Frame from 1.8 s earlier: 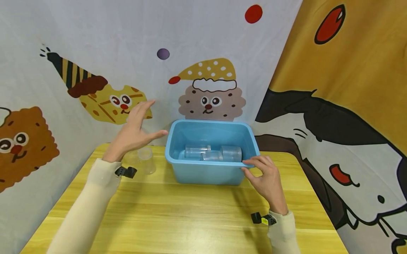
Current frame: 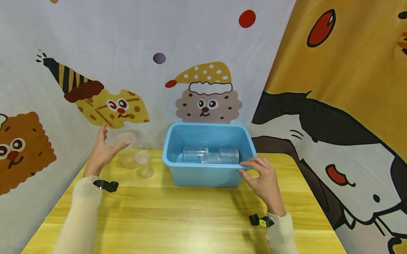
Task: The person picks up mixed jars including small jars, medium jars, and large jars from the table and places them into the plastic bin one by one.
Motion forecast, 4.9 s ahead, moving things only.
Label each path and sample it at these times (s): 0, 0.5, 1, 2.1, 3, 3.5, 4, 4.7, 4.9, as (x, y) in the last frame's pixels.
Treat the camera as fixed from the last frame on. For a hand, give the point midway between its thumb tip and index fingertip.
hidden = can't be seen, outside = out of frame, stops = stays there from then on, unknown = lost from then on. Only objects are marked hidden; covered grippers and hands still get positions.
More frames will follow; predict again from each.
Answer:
large clear plastic jar with lid: (128, 150) (128, 150) (127, 151) (125, 149) (123, 142) (125, 137) (127, 133) (138, 127) (142, 125)
left hand: (115, 132) (118, 139) (123, 142) (121, 140) (120, 133) (123, 128) (126, 125) (140, 119) (146, 118)

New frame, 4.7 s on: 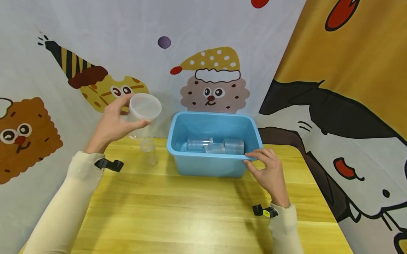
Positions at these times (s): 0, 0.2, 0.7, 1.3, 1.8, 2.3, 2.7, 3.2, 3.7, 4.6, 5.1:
large clear plastic jar with lid: (142, 116) (146, 114) (162, 113) (185, 115) (194, 124) (199, 147) stops
left hand: (144, 108) (151, 107) (168, 107) (193, 110) (205, 119) (192, 114) (179, 109) (165, 109) (155, 116) (146, 133) (147, 142)

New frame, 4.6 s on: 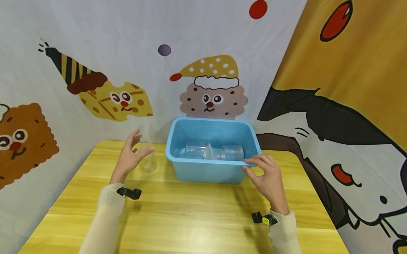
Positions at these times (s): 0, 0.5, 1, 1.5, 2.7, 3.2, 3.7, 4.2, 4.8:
small clear plastic jar with lid: (148, 159) (148, 159) (149, 160) (150, 160) (153, 144) (156, 138) (166, 130) (180, 123) (192, 127)
left hand: (145, 138) (146, 147) (148, 153) (147, 153) (150, 134) (151, 125) (161, 116) (175, 112) (191, 120)

